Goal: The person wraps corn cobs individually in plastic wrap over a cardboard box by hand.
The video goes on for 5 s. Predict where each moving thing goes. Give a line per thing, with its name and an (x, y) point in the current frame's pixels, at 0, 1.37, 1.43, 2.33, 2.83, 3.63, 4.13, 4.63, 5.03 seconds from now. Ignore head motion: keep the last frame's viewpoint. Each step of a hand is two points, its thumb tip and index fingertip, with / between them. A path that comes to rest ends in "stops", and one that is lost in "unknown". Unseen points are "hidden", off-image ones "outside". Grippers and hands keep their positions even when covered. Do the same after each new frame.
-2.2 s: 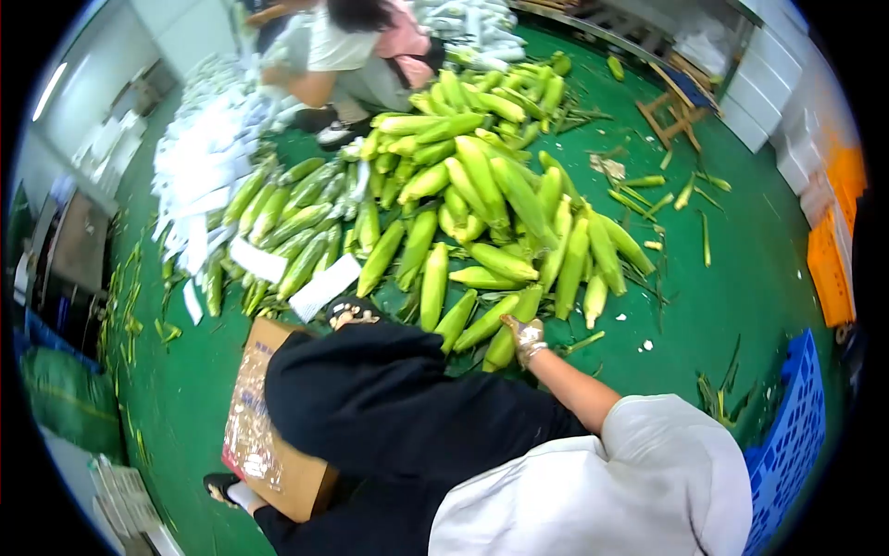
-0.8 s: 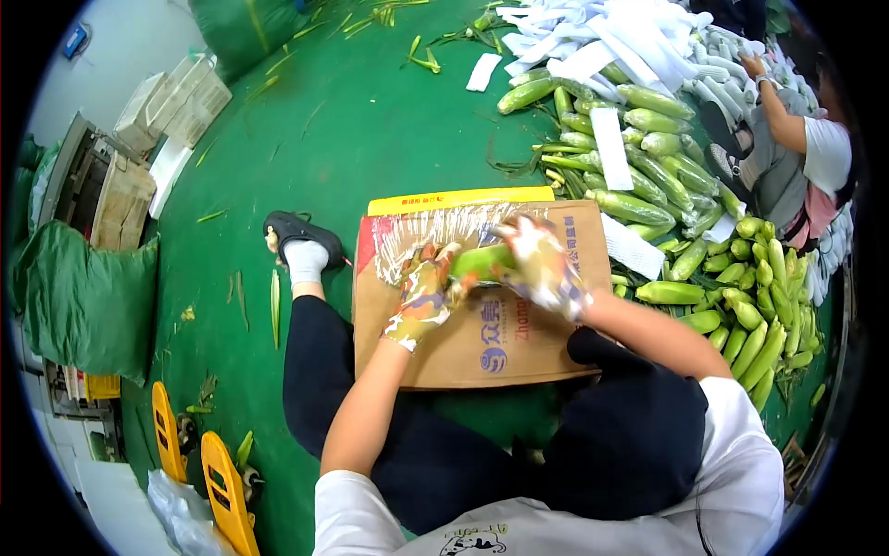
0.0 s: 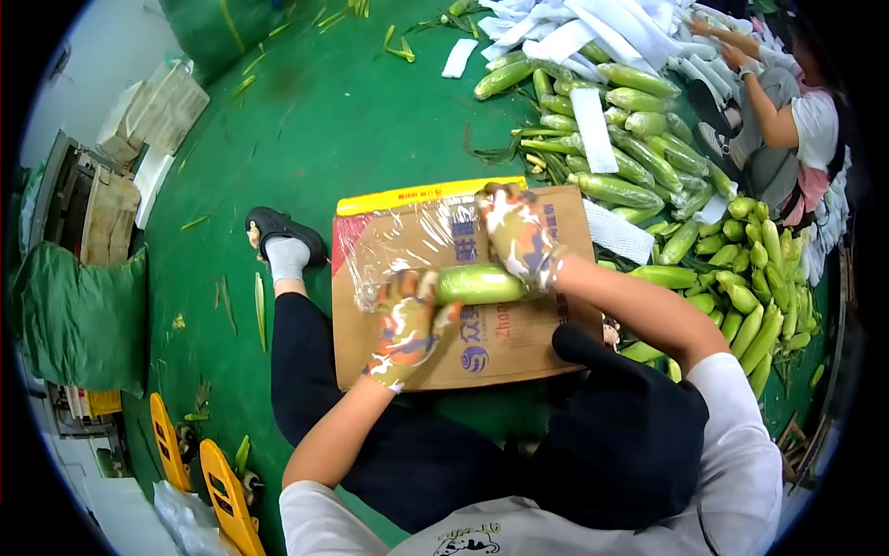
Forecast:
green corn cob: (475, 285) (531, 357) (547, 333) (637, 80) stops
green corn cob: (664, 277) (664, 277) (664, 277) (666, 267) (419, 261) (477, 293) (488, 280) (497, 386) (502, 451)
left hand: (452, 306)/(425, 270) (576, 421)/(565, 379) (618, 400)/(614, 355) (553, 202)/(540, 175) (389, 332)/(380, 330) (454, 327)/(432, 288) (466, 300)/(446, 258) (504, 368)/(505, 398) (506, 468)/(488, 445)
right hand: (487, 251)/(482, 218) (620, 311)/(610, 310) (652, 264)/(638, 276) (675, 280)/(683, 259) (452, 283)/(440, 241) (577, 263)/(573, 259) (509, 245)/(496, 211) (480, 328)/(473, 291) (499, 339)/(495, 315)

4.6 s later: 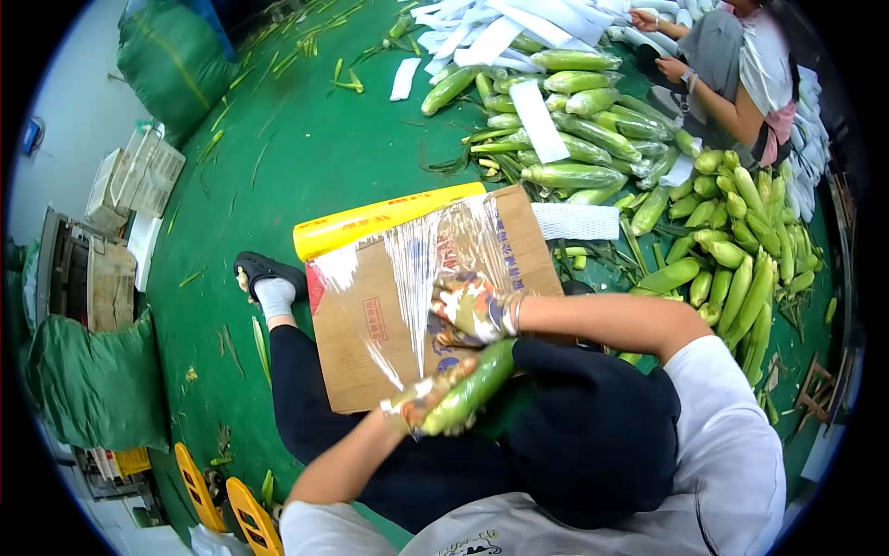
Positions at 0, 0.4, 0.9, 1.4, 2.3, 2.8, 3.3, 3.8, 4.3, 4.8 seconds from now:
green corn cob: (472, 386) (502, 449) (540, 378) (662, 202) hidden hidden hidden hidden hidden hidden
green corn cob: (667, 278) (667, 278) (667, 278) (667, 278) (541, 198) (447, 271) (489, 390) (399, 367) (439, 336) (427, 337)
left hand: (471, 368)/(481, 397) (503, 464)/(483, 444) (518, 435)/(503, 396) (649, 220)/(635, 200) (393, 391)/(358, 382) (360, 369)/(353, 370) (357, 399)/(356, 405) (303, 389)/(308, 406) (417, 370)/(390, 334) (414, 358)/(383, 323)
right hand: (443, 335)/(434, 302) (462, 342)/(456, 320) (556, 297)/(540, 312) (614, 272)/(590, 289) (581, 245)/(547, 175) (475, 307)/(480, 272) (518, 424)/(519, 384) (435, 372)/(403, 337) (514, 339)/(522, 322) (456, 312)/(459, 274)

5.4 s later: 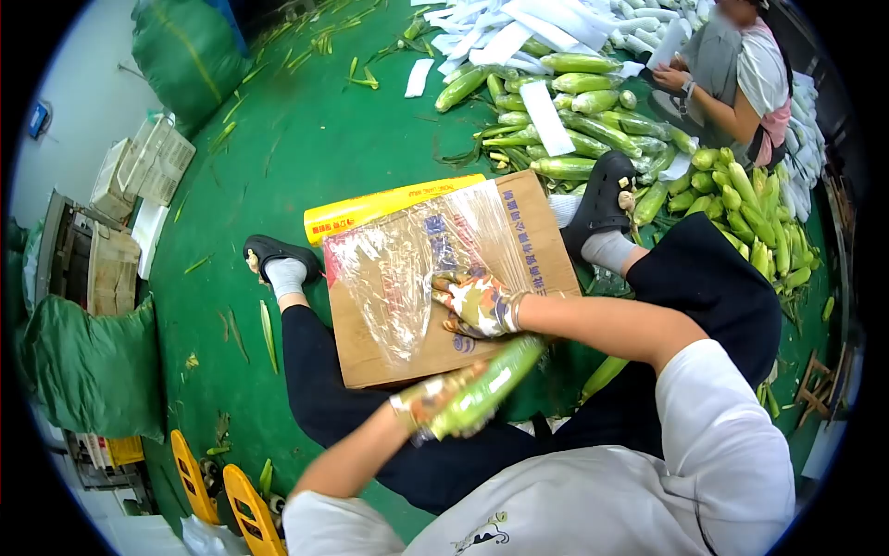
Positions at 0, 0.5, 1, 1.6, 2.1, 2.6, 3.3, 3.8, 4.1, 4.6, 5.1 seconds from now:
green corn cob: (486, 386) (565, 357) (620, 208) (651, 89) hidden hidden hidden hidden hidden hidden hidden
green corn cob: (678, 283) (678, 283) (678, 283) (641, 302) (383, 241) (409, 273) (457, 325) (457, 262) (492, 345) (536, 362) (631, 242)
yellow roll of plastic wrap: (394, 204) (394, 204) (394, 204) (394, 204) (394, 204) (394, 204) (395, 201) (406, 193) (407, 193) (412, 199) (412, 199)
left hand: (479, 359)/(496, 399) (541, 429)/(518, 365) (644, 199)/(640, 183) (554, 143)/(542, 139) (386, 309)/(346, 310) (361, 277)/(362, 267) (441, 348)/(422, 323) (439, 275)/(421, 245) (481, 319)/(501, 349) (525, 388)/(514, 361) (651, 253)/(641, 237)
right hand: (448, 321)/(434, 291) (607, 269)/(610, 279) (647, 206)/(628, 200) (641, 297)/(650, 299) (427, 259)/(408, 218) (445, 274)/(415, 256) (488, 298)/(483, 274) (426, 252)/(421, 254) (447, 295)/(435, 270) (561, 270)/(549, 279) (638, 276)/(614, 277)

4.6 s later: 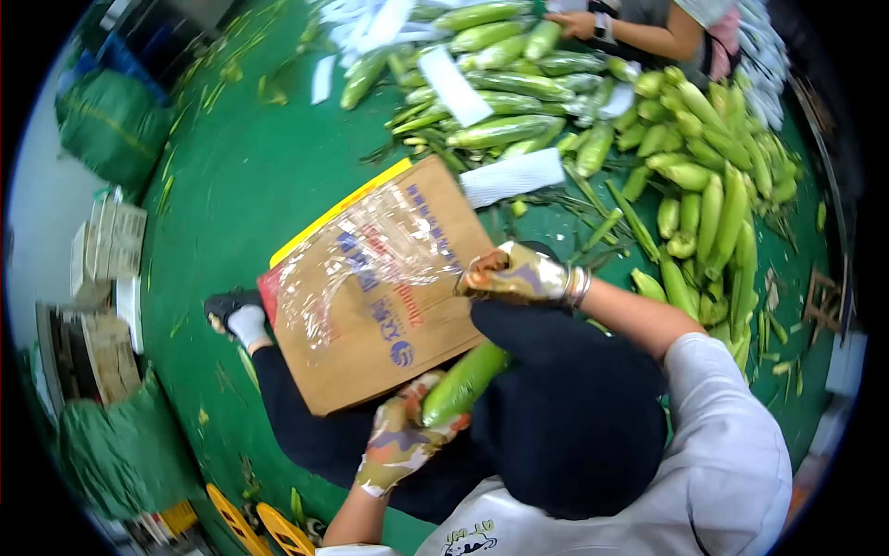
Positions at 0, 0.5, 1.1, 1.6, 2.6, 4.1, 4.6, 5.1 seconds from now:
green corn cob: (465, 384) (573, 206) (599, 56) (599, 56) (599, 56) hidden hidden hidden
green corn cob: hidden (672, 335) (639, 349) (298, 245) (303, 320) (388, 359) (361, 287) (467, 416)
left hand: (456, 414)/(438, 388) (592, 222)/(578, 202) (494, 135)/(488, 128) (319, 354)/(285, 354) (247, 352)/(252, 354) (400, 379)/(378, 354) (375, 305)/(344, 273) (451, 398)/(484, 412)
right hand: (469, 280)/(465, 287) (583, 248)/(556, 253) (652, 367)/(659, 341) (335, 243)/(337, 225) (347, 310)/(319, 285) (421, 306)/(424, 290) (343, 281)/(342, 276) (390, 325)/(365, 299)

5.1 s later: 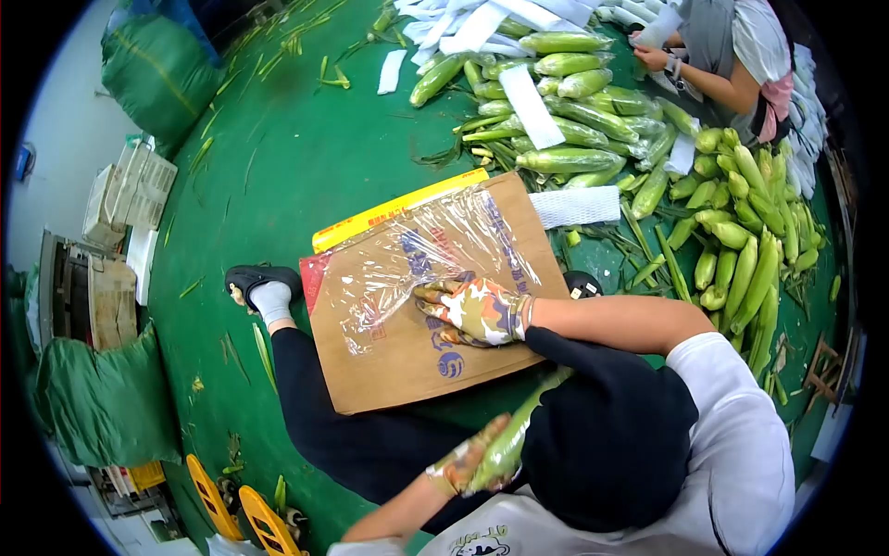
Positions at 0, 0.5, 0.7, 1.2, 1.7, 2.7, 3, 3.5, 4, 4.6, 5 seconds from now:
green corn cob: (514, 434) (642, 297) (679, 220) (660, 95) hidden hidden hidden hidden hidden hidden hidden
green corn cob: (666, 345) (666, 345) (666, 345) (634, 371) (416, 235) (433, 278) (459, 348) (460, 293) (501, 478) (551, 293) (588, 197)
left hand: (495, 414)/(523, 431) (584, 332)/(586, 295) (624, 247)/(613, 222) (617, 143)/(600, 120) (367, 343)/(333, 341) (411, 309)/(387, 276) (441, 372)/(408, 338) (437, 324)/(415, 279) (503, 450)/(519, 462) (601, 270)/(577, 225) (625, 214)/(619, 204)
right hand: (447, 332)/(425, 301) (605, 253)/(594, 255) (609, 294)/(599, 277) (635, 368)/(632, 363) (462, 274)/(458, 227) (530, 245)/(530, 238) (489, 346)/(482, 309) (412, 287)/(403, 282) (447, 349)/(423, 323) (617, 241)/(606, 243) (689, 254)/(669, 248)

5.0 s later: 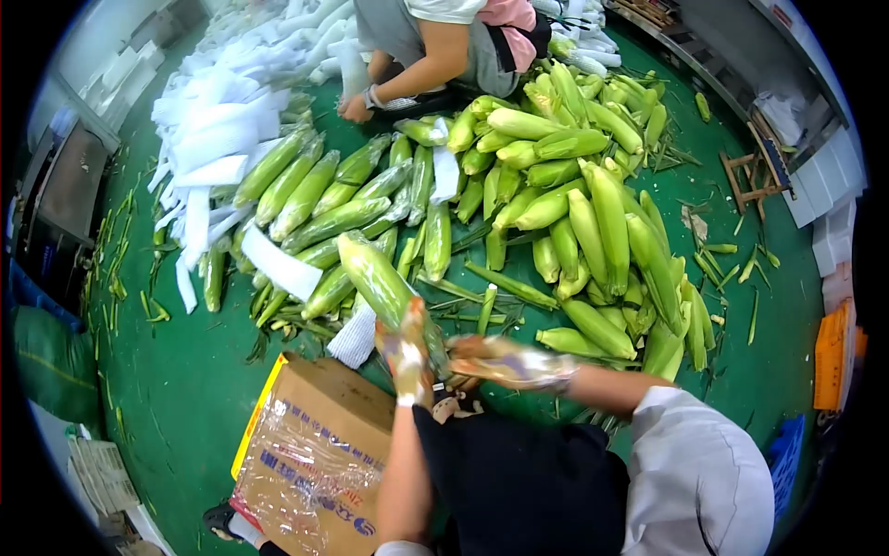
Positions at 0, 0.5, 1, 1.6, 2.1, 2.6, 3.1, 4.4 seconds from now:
green corn cob: (385, 292) (354, 139) stops
green corn cob: (588, 234) (596, 226) (243, 431) (299, 507) (308, 487) (335, 512) (340, 490) (367, 269)
left hand: (405, 310)/(397, 301) (337, 342)/(326, 321) (325, 550)/(295, 554) outside (318, 513)/(283, 496) (338, 525)/(296, 517) (350, 511)/(330, 494) (388, 279)/(392, 277)
right hand: (467, 339)/(453, 333) (597, 256)/(614, 220) (286, 469)/(256, 429) (323, 511)/(290, 495) (359, 474)/(341, 459) (342, 499)/(326, 479) (317, 507)/(311, 495) (480, 306)/(469, 298)

